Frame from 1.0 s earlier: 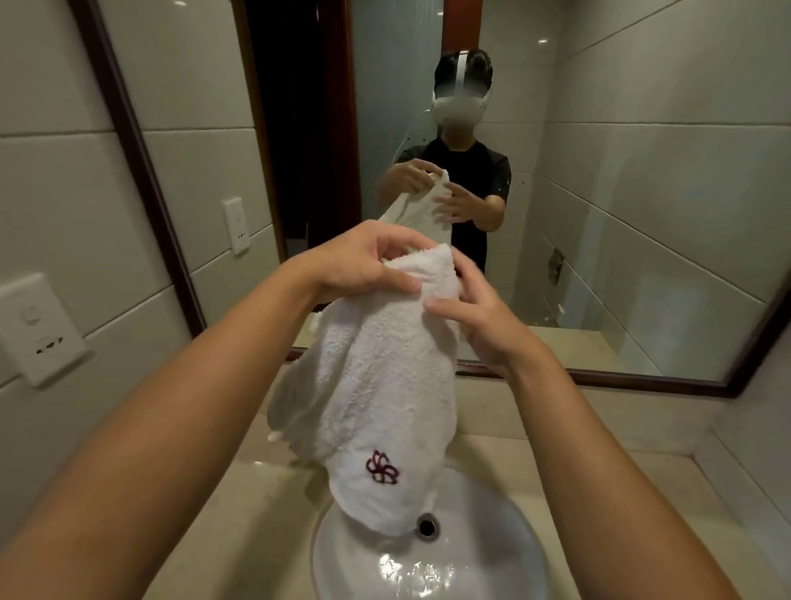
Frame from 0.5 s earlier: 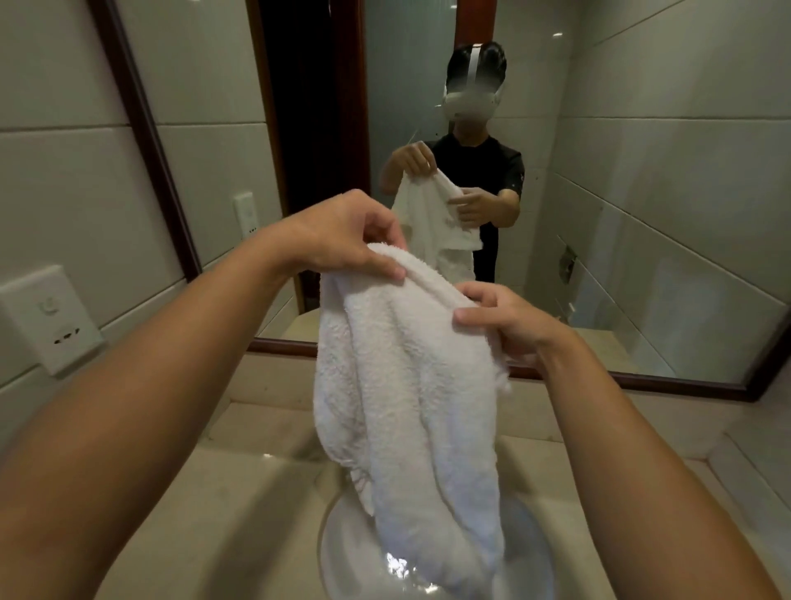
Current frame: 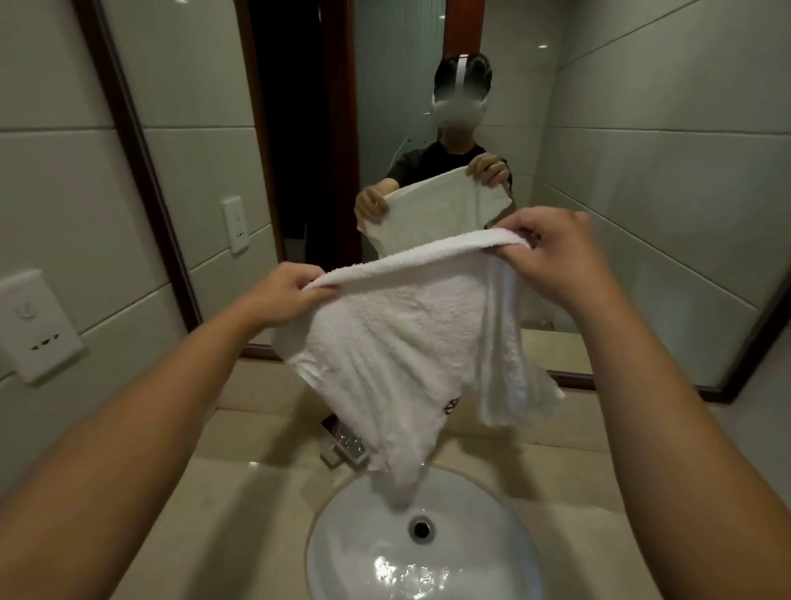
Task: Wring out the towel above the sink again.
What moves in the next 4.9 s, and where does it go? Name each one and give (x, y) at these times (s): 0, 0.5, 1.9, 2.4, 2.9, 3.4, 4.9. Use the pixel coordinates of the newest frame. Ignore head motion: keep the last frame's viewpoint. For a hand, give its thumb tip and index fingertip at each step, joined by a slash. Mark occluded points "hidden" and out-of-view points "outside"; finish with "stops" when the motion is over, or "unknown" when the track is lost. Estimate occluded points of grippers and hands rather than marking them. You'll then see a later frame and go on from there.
white towel with red flower emblem: (408, 340) (403, 343) (397, 331) (381, 352) (372, 317) (405, 389) (404, 388)
left hand: (343, 293)/(332, 301) (345, 220)/(320, 206) (297, 183)/(281, 199) (279, 193)/(255, 207) (271, 195)/(245, 199) (299, 255)/(306, 237) (383, 272)/(400, 269)
right hand: (486, 239)/(487, 232) (542, 260)/(541, 251) (549, 230)/(551, 255) (574, 304)/(543, 271) (595, 243)/(573, 223) (535, 268)/(541, 268) (435, 363)/(428, 344)

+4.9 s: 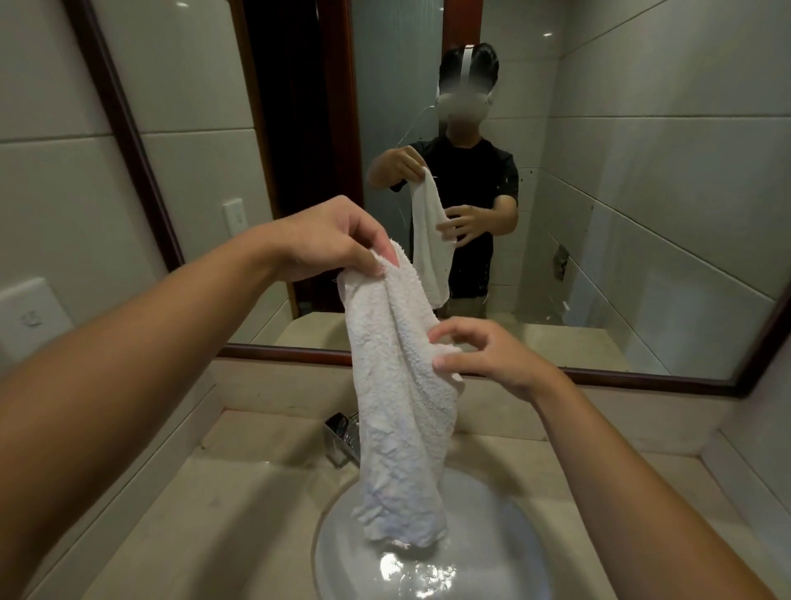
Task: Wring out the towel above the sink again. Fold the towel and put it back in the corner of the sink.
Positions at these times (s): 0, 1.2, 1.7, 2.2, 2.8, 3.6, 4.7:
white towel with red flower emblem: (399, 390) (355, 355) (296, 383) (226, 413) (237, 577) (259, 563) (223, 452)
left hand: (376, 272)/(393, 269) (270, 258)/(275, 264) (204, 294)/(221, 279) (139, 376)/(151, 374) (160, 599)/(173, 595) (225, 547)/(207, 514) (201, 421)/(203, 399)
right hand: (430, 364)/(424, 344) (412, 263)/(415, 256) (362, 295)/(360, 279) (286, 372)/(284, 361) (302, 544)/(300, 539) (287, 510)/(305, 484) (253, 435)/(259, 427)

